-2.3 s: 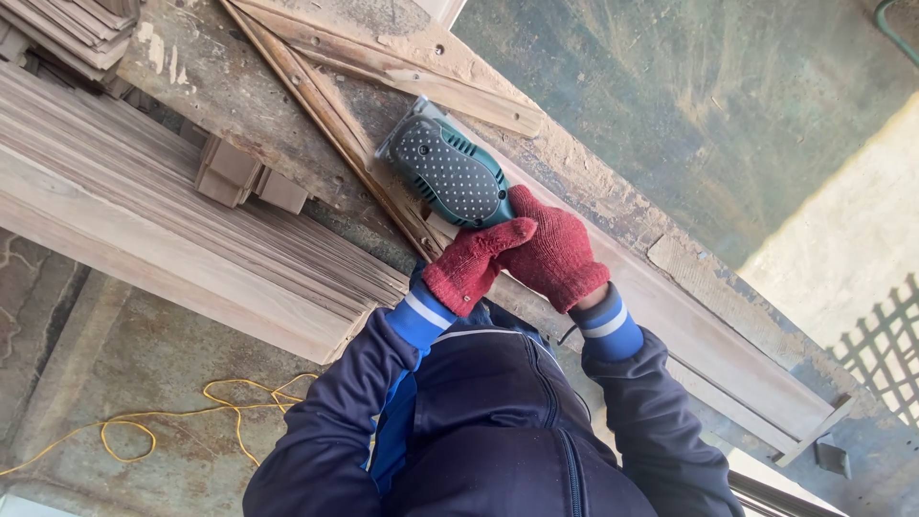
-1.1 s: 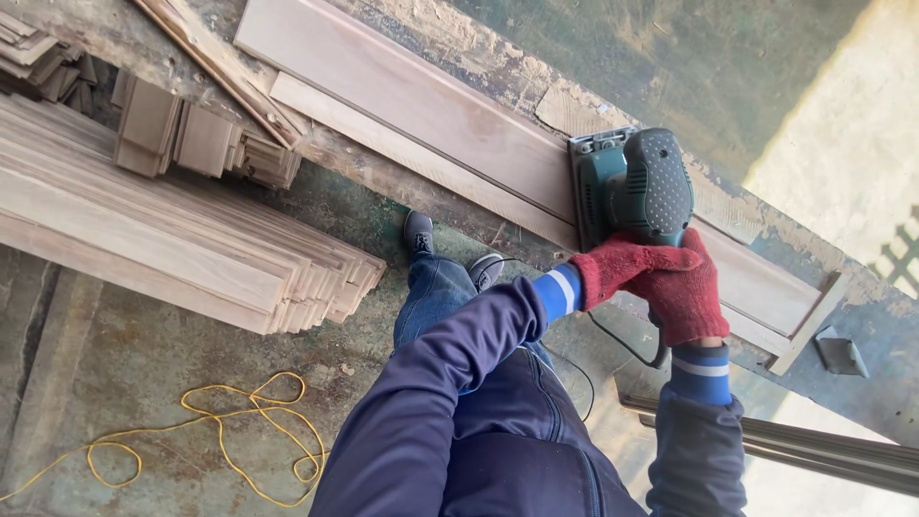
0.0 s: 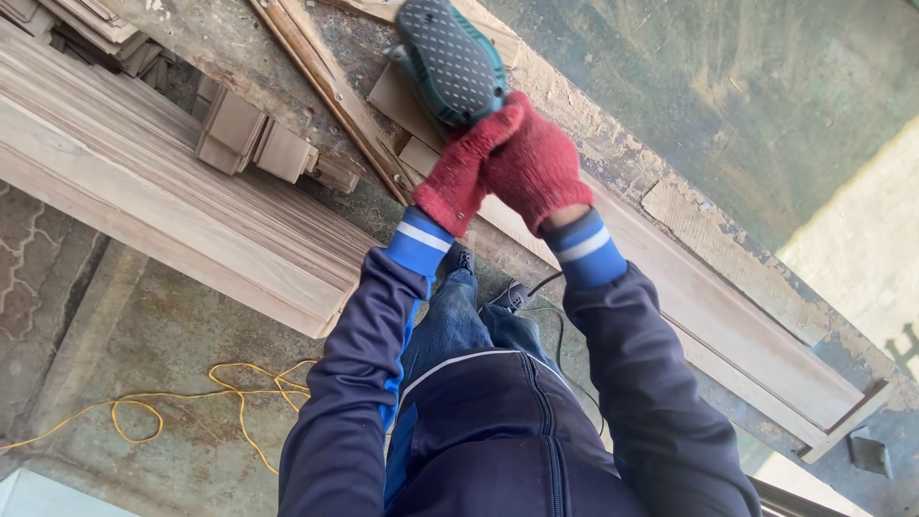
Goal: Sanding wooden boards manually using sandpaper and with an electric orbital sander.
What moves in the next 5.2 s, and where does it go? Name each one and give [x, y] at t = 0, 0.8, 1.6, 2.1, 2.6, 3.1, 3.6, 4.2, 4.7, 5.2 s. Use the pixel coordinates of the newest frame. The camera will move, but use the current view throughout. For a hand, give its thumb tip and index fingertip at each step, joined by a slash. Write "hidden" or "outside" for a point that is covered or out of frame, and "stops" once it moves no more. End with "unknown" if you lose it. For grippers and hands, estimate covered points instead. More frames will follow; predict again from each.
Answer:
teal electric orbital sander: [448, 65] [567, 187] [824, 360] [741, 300] [629, 226] [742, 299] [869, 393] outside [824, 374] [743, 320]
left hand: [513, 110]/[513, 98] [626, 236]/[613, 218] outside/[856, 407] [832, 370]/[787, 339] [642, 264]/[641, 257] [757, 345]/[746, 329] [908, 469]/[872, 426] outside [906, 461]/[854, 435] [747, 351]/[742, 342]
right hand: [479, 145]/[496, 131] [608, 250]/[610, 236] [805, 404]/[832, 404] [751, 363]/[768, 346] [680, 289]/[667, 276] [772, 361]/[757, 344] [902, 461]/[886, 446] [910, 476]/outside [825, 440]/[834, 424] [761, 381]/[762, 365]

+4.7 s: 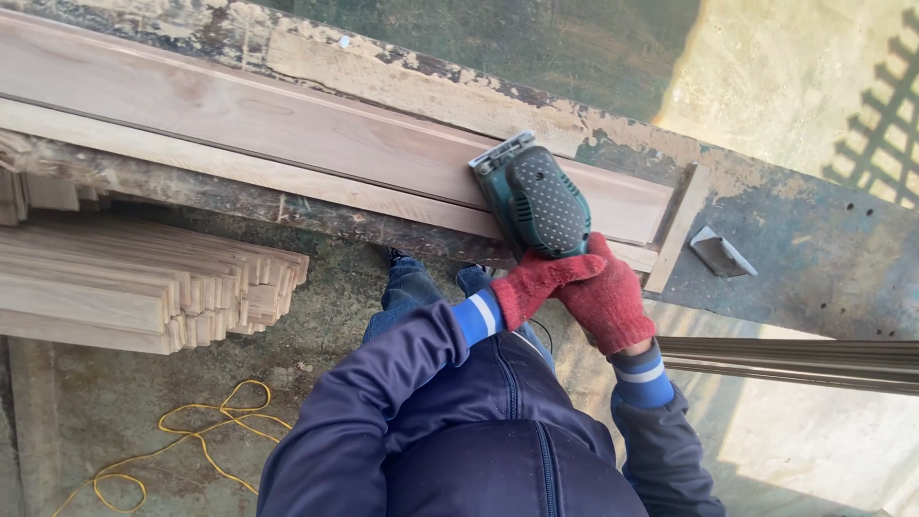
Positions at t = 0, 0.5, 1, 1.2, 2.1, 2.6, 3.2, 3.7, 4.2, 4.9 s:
teal electric orbital sander: [534, 198] [384, 171] [539, 208] [613, 230] [575, 220] [400, 145] [130, 88] outside [140, 91] [519, 208]
left hand: [615, 260]/[596, 254] [418, 204]/[443, 197] [591, 259]/[582, 241] [694, 299]/[654, 266] [638, 285]/[648, 271] [471, 191]/[479, 179] [221, 97]/[237, 94] [15, 60]/[35, 51] [253, 138]/[277, 129] [575, 261]/[562, 236]
right hand: [553, 270]/[576, 250] [428, 229]/[435, 212] [581, 268]/[577, 250] [652, 295]/[651, 288] [590, 292]/[630, 264] [423, 222]/[458, 191] [187, 144]/[203, 119] outside/[9, 63] [163, 136]/[184, 140] [566, 263]/[564, 258]

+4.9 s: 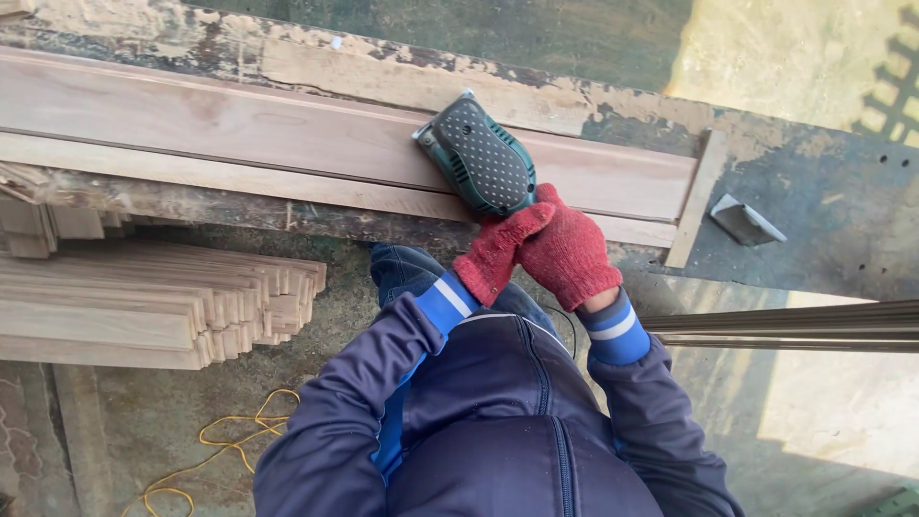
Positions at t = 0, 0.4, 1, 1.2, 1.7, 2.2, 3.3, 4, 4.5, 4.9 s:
teal electric orbital sander: [480, 158] [652, 201] [650, 195] [560, 190] [376, 171] [425, 211] [872, 191] stops
folded grey sandpaper piece: [747, 221] [747, 221] [747, 221] [747, 221] [747, 221] [747, 221] [747, 221] [745, 215] [390, 136] [480, 140]
left hand: [547, 212]/[535, 189] [704, 275]/[692, 251] [714, 274]/[679, 270] [623, 253]/[607, 263] [409, 217]/[424, 213] [514, 276]/[506, 241] [595, 270]/[591, 253] [286, 160]/[236, 128] [295, 109]/[251, 47] [297, 107]/[252, 47]
right hand: [529, 211]/[531, 207] [658, 269]/[684, 261] [634, 257]/[666, 258] [557, 259]/[581, 248] [416, 239]/[427, 224] [498, 288]/[497, 249] [862, 256]/[872, 249] [730, 222]/[740, 215] [328, 183]/[361, 122] [379, 157]/[434, 110]

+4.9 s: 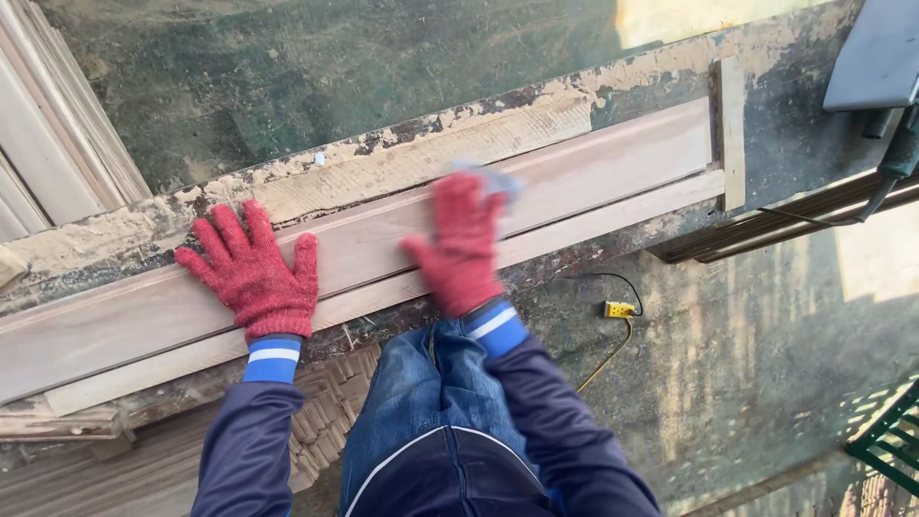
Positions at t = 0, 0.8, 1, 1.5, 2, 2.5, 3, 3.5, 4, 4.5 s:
folded grey sandpaper piece: [484, 187] [587, 168] [408, 220] [482, 204] [529, 194] [431, 214] [460, 204] [423, 221] [415, 218] [413, 222]
right hand: [400, 246]/[435, 183] [503, 206]/[535, 158] [364, 288]/[376, 219] [428, 278]/[451, 214] [506, 225]/[508, 190] [432, 243]/[441, 193] [452, 236]/[456, 190] [418, 259]/[418, 215] [406, 260]/[409, 210] [403, 267]/[404, 217]

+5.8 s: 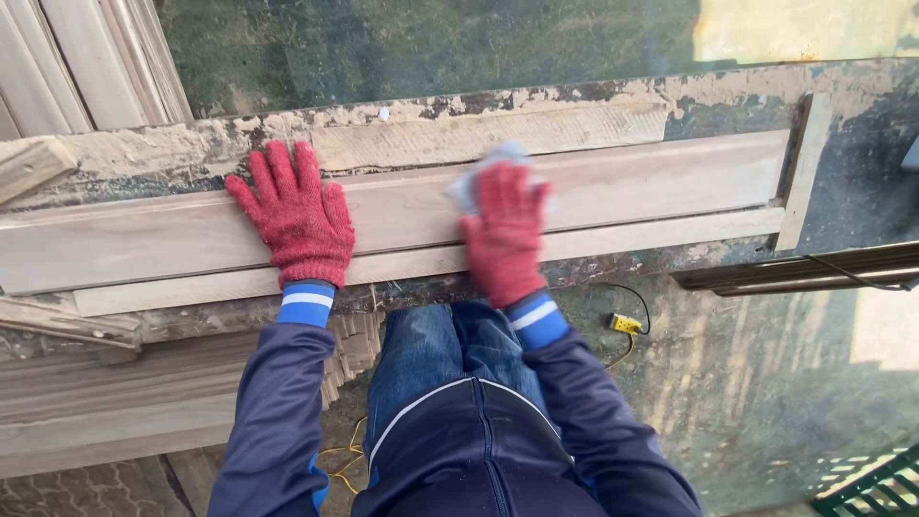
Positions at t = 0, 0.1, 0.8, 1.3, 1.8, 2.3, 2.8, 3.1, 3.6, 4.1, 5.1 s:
folded grey sandpaper piece: [492, 177] [405, 189] [482, 174] [316, 204] [249, 230] [255, 238] [260, 226] [512, 152] [529, 152] [438, 210] [381, 169]
left hand: [335, 181]/[299, 138] [336, 183]/[300, 140] [328, 190]/[285, 143] [182, 198]/[118, 154] [178, 197]/[116, 155] [173, 194]/[107, 155] [169, 197]/[110, 156] [163, 194]/[105, 155] [168, 196]/[108, 157] [167, 194]/[108, 156] [164, 189]/[107, 149]
right hand: [467, 212]/[485, 166] [388, 233]/[388, 183] [461, 212]/[472, 171] [315, 249]/[317, 198] [228, 286]/[225, 228] [260, 283]/[256, 232] [263, 273]/[265, 217] [456, 177]/[497, 144] [482, 181]/[511, 146] [410, 246]/[434, 203] [360, 205]/[385, 157]

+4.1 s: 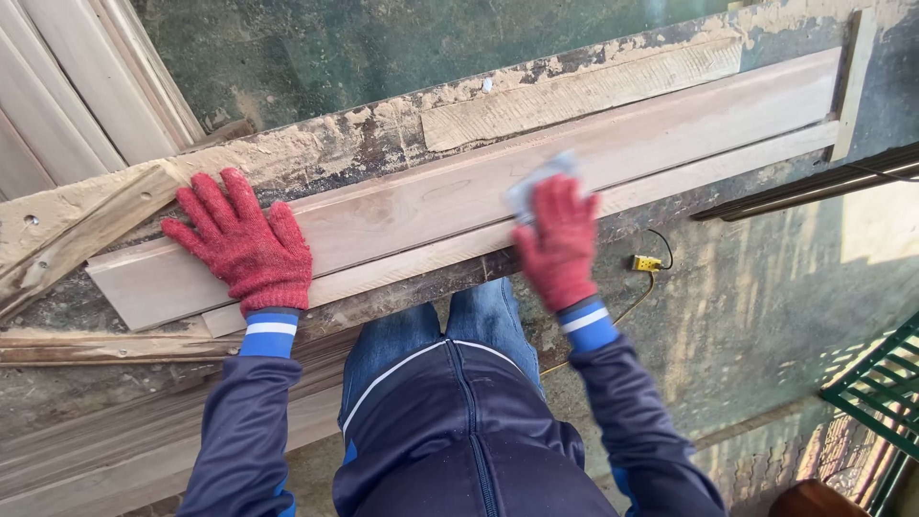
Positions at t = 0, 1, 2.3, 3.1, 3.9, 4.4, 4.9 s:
folded grey sandpaper piece: [543, 188] [490, 154] [699, 122] [783, 90] [852, 93] [853, 84] [825, 116]
left hand: [286, 203]/[230, 170] [284, 198]/[232, 162] [518, 126]/[474, 84] [512, 131]/[475, 90] [514, 134]/[476, 95] stops
right hand: [517, 227]/[538, 182] [468, 192]/[494, 142] [677, 160]/[704, 113] [747, 123]/[775, 87] [827, 108]/[828, 90] [805, 110]/[826, 85] [785, 133]/[813, 110]

